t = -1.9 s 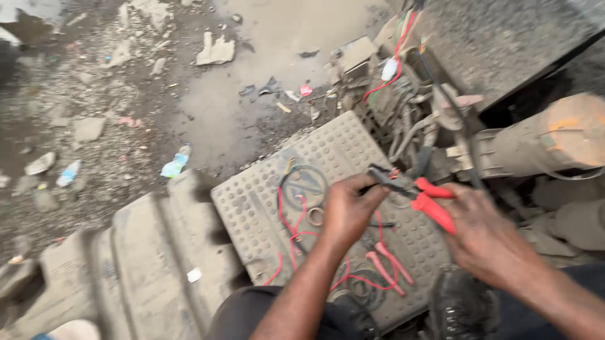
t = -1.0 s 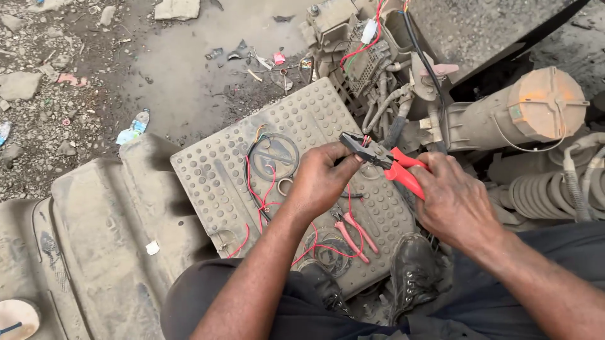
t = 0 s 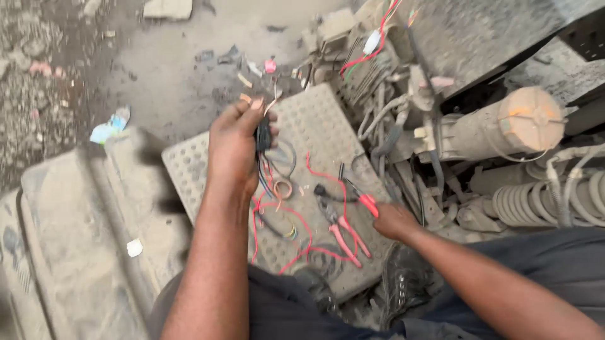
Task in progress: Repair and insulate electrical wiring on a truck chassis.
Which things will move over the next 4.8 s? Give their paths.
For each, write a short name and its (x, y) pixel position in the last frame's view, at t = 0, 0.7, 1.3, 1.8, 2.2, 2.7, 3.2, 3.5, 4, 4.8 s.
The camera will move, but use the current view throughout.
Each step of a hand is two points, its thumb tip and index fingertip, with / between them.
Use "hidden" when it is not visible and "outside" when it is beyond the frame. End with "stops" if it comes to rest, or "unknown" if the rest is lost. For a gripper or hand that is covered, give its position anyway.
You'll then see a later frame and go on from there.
red-handled combination pliers: (364, 198) (325, 198) stops
black connector with short colored wires: (264, 135) (308, 121) (376, 24) (301, 13) (296, 22) (320, 19) (319, 57) (322, 52) (330, 71) (315, 84)
long loose red wire: (284, 210) (284, 210) (249, 234) (222, 239) (231, 240) (253, 197) (274, 182) stops
left hand: (263, 99)/(265, 100) (298, 103)/(287, 92) (289, 193)/(261, 196) (187, 279)/(172, 285) (227, 246)/(220, 246) (249, 215)/(247, 216) (307, 52)/(310, 58) (329, 58)/(329, 49) (337, 63)/(329, 54) (306, 74)/(308, 75)
right hand: (376, 221)/(377, 214) (316, 132)/(313, 108) (385, 28)/(362, 21) (305, 21)/(291, 23) (300, 30)/(285, 32) (324, 30)/(310, 28) (327, 65)/(320, 44) (332, 64)/(329, 43) (355, 133)/(348, 137) (323, 114)/(325, 85)

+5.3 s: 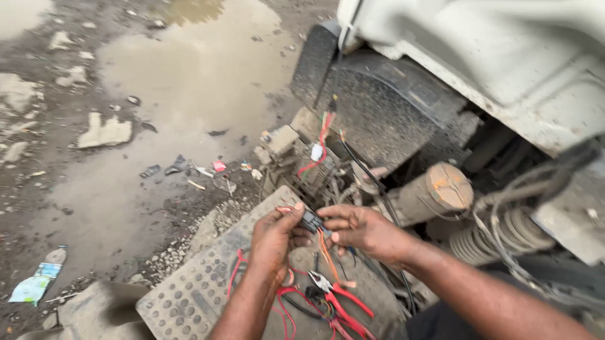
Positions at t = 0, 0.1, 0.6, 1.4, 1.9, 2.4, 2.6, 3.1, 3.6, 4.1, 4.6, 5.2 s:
black connector with short colored wires: (310, 220) (314, 220) (301, 213) (325, 186) (326, 182) (322, 179) (331, 181) (348, 198) (370, 235) (370, 231) (376, 238) (379, 233)
long black cable with stripped colored ends: (366, 172) (366, 172) (366, 172) (366, 172) (366, 172) (366, 172) (359, 165) (390, 206) (396, 243) (392, 245) (394, 228) (369, 173)
left hand: (301, 206)/(305, 213) (303, 207)/(304, 213) (290, 201)/(292, 204) (320, 168)/(324, 170) (324, 172)/(325, 162) (313, 166)/(317, 165) (325, 167)/(330, 167) (344, 186)/(350, 189) (381, 219)/(382, 215) (380, 209)/(383, 213) (385, 218)/(390, 214) (399, 244)/(385, 219)
right hand: (332, 237)/(318, 214) (329, 236)/(318, 216) (321, 234)/(317, 227) (348, 226)/(337, 232) (337, 231)/(331, 244) (367, 170)/(363, 166) (352, 150)/(355, 139) (392, 194)/(391, 190) (396, 228)/(395, 222) (393, 231)/(393, 229) (402, 238)/(405, 227) (399, 236)/(392, 229)

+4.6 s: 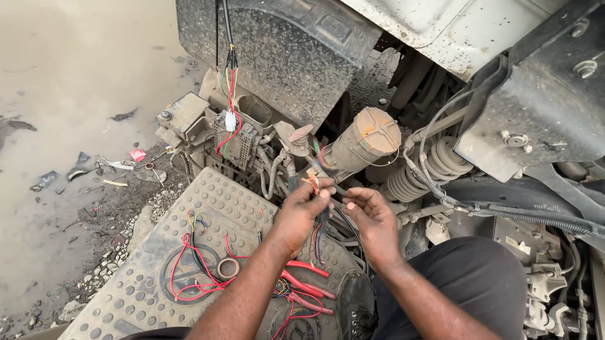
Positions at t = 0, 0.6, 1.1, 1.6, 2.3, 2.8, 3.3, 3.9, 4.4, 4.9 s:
black connector with short colored wires: (321, 212) (323, 207) (274, 185) (259, 174) (323, 209) (343, 210) (346, 211) (340, 208) (332, 217) (346, 221)
long black cable with stripped colored ends: (340, 194) (306, 139) (306, 139) (315, 163) (341, 192) (356, 186) (361, 186) (360, 185) (363, 189) (358, 185)
left hand: (325, 190)/(332, 183) (343, 216)/(325, 192) (291, 179)/(286, 174) (274, 160)/(275, 161) (345, 207)/(341, 205) (369, 212)/(363, 211) (364, 202)/(363, 201) (362, 206)/(359, 202) (346, 201)/(341, 194) (365, 230)/(357, 216)
right hand: (348, 205)/(350, 193) (343, 206)/(336, 199) (303, 122)/(304, 113) (301, 147)/(299, 143) (349, 196)/(341, 185) (375, 213)/(369, 205) (372, 212)/(365, 214) (372, 206)/(367, 200) (393, 203)/(384, 202) (378, 208)/(373, 206)

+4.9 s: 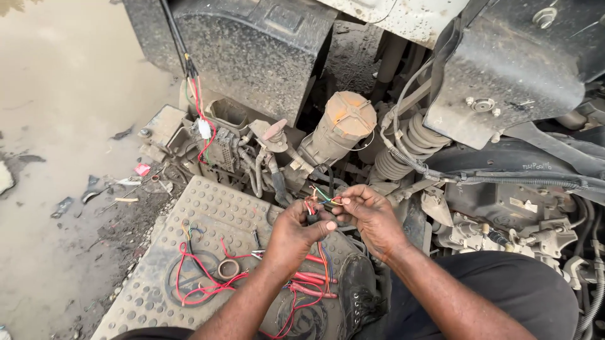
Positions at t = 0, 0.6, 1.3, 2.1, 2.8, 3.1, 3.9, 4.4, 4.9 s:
black connector with short colored wires: (313, 219) (307, 229) (291, 208) (306, 233) (309, 234) (313, 240) (312, 238) (300, 227) (300, 225)
long black cable with stripped colored ends: (324, 179) (320, 181) (314, 188) (305, 183) stops
left hand: (332, 226)/(324, 212) (314, 227)/(317, 213) (302, 198)/(301, 199) (309, 234)/(308, 217) (306, 230)/(309, 214) (309, 229)/(315, 217) (304, 223)/(312, 214) (318, 224)/(317, 219) (313, 222)/(312, 218)
right hand: (347, 200)/(343, 198) (332, 207)/(328, 202) (324, 222)/(319, 222) (318, 216)/(312, 210) (324, 212)/(316, 210) (322, 214)/(314, 209) (328, 213)/(322, 208) (327, 217)/(321, 218) (329, 218)/(324, 214)

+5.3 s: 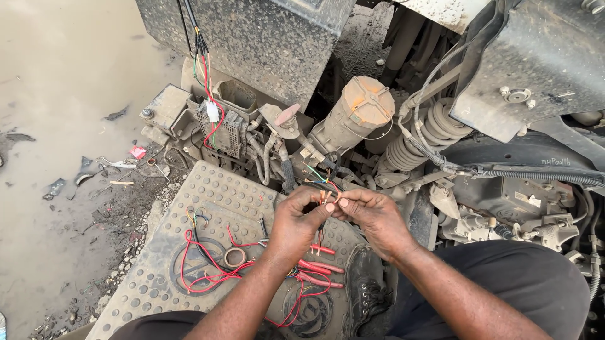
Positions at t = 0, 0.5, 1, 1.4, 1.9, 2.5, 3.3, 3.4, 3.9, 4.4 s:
black connector with short colored wires: (317, 212) (320, 208) (324, 207) (323, 207) (323, 206) (321, 202) (319, 203) (319, 201) (315, 198) (315, 197)
long black cable with stripped colored ends: (331, 168) (329, 172) (328, 177) (317, 175) (314, 175) (310, 172) (303, 175) (303, 173) stops
left hand: (331, 206)/(332, 201) (334, 204)/(336, 198) (334, 204)/(335, 199) (334, 202)/(333, 200) (332, 196)/(333, 195) (330, 194)/(331, 196) (326, 193)/(325, 194) (325, 192)/(323, 193) (323, 189)/(322, 192) (324, 186)/(326, 192)
right hand: (346, 203)/(337, 198) (343, 209)/(339, 203) (346, 200)/(342, 210) (338, 211)/(338, 196) (346, 204)/(340, 204) (343, 202)/(340, 199) (328, 211)/(329, 196) (330, 206)/(331, 199) (333, 203)/(331, 203) (327, 205)/(328, 193)

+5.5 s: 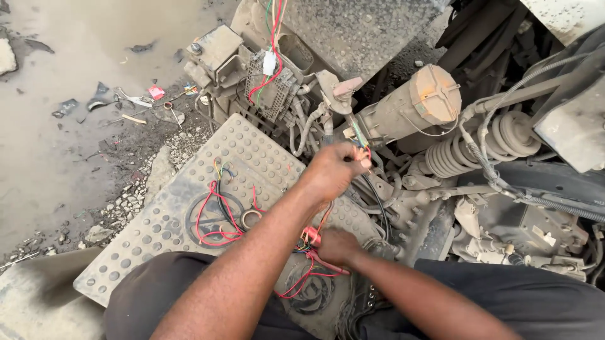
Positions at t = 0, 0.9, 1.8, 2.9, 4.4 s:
red-handled combination pliers: (308, 236) (455, 143) (395, 185) (317, 233) (317, 233)
black connector with short colored wires: (348, 171) (326, 173) (335, 175) (324, 179) (347, 190)
left hand: (370, 166)/(364, 169) (346, 146)/(345, 152) (354, 145)/(358, 150) (330, 147)/(332, 151) (363, 209)/(337, 174)
right hand: (320, 252)/(326, 245) (438, 196)/(406, 172) (416, 223)/(414, 192) (335, 219)/(330, 205) (351, 171)/(338, 170)

